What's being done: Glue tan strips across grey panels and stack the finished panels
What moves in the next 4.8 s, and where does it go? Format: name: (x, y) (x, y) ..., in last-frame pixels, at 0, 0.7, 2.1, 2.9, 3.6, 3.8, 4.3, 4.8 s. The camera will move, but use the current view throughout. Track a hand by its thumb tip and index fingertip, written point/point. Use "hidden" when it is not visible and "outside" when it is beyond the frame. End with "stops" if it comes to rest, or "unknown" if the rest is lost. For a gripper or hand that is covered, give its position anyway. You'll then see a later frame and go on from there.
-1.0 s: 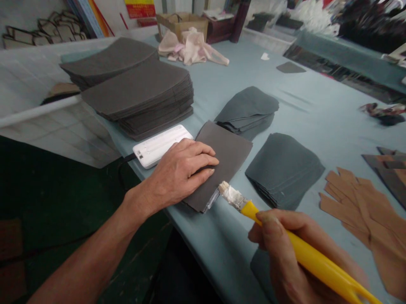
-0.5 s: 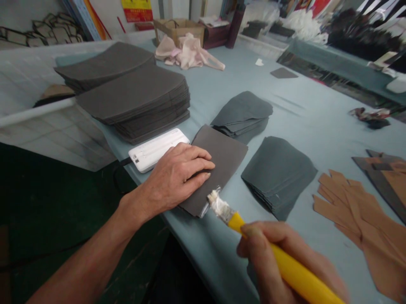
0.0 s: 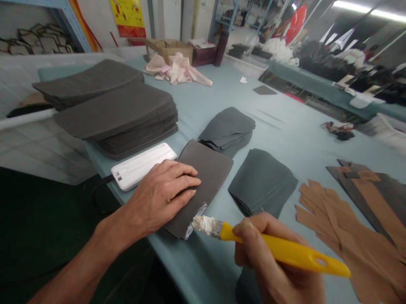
yellow-handled glue brush: (270, 246) (275, 165) (279, 173) (301, 168) (228, 173) (221, 163) (222, 192) (212, 203)
left hand: (192, 187)/(201, 185) (192, 187)/(200, 185) (193, 187)/(201, 185) (199, 197)/(203, 186) (219, 222)/(211, 193) (221, 219)/(212, 194) (222, 221)/(213, 194) (220, 223)/(213, 197)
right hand: (239, 219)/(237, 253) (257, 148)/(257, 172) (258, 159)/(259, 183) (284, 147)/(277, 158) (216, 174)/(215, 174) (210, 162)/(209, 166) (203, 188)/(209, 195) unknown

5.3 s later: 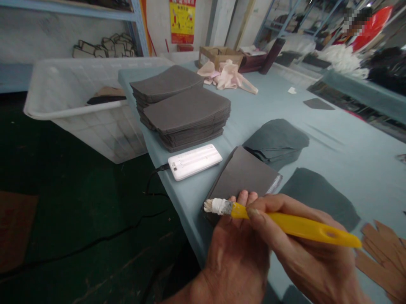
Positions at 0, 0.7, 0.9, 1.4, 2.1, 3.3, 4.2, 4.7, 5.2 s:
yellow-handled glue brush: (280, 223) (293, 205) (283, 241) (285, 235) (291, 185) (276, 150) (277, 154) (284, 138) outside
left hand: (267, 239)/(266, 208) (271, 241)/(266, 204) (272, 231)/(267, 205) (269, 231)/(267, 205) (280, 233)/(262, 203) (275, 238)/(261, 204) (280, 233)/(260, 203) (276, 237)/(261, 202) (267, 239)/(264, 203)
right hand: (248, 206)/(252, 224) (259, 189)/(260, 204) (245, 210)/(248, 231) (244, 210)/(248, 236) (263, 172)/(263, 184) (264, 144)/(262, 152) (260, 144)/(261, 162) (272, 130)/(270, 141) outside/(384, 201)

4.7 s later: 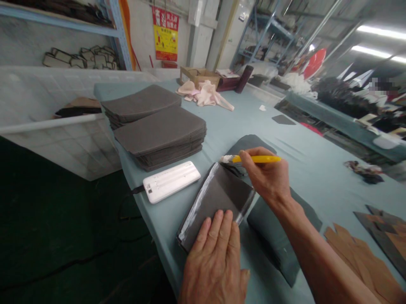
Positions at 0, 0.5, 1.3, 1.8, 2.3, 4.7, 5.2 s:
yellow-handled glue brush: (251, 159) (367, 232) outside outside outside hidden hidden
grey fabric panel: (217, 203) (217, 203) (230, 205) (228, 208) (231, 218) (314, 244) outside
left hand: (251, 259)/(236, 222) (243, 262)/(239, 222) (216, 219)/(226, 210) (218, 217)/(229, 215) (236, 217)/(219, 223) (286, 281)/(310, 299) outside
right hand: (241, 152)/(242, 160) (335, 202)/(325, 219) outside/(323, 294) (306, 298)/outside outside unknown

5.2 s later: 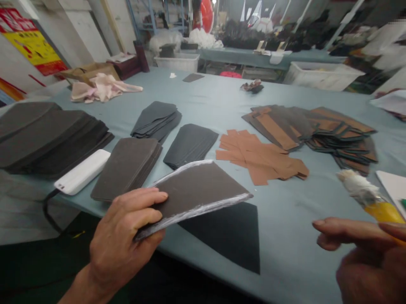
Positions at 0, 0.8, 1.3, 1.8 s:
yellow-handled glue brush: hidden (338, 242) (317, 225) (304, 227)
grey fabric panel: (193, 193) (220, 211) (226, 202) (226, 204)
left hand: (160, 212)/(161, 219) (188, 213)/(190, 219) (188, 205)/(191, 212) (189, 210)/(192, 215)

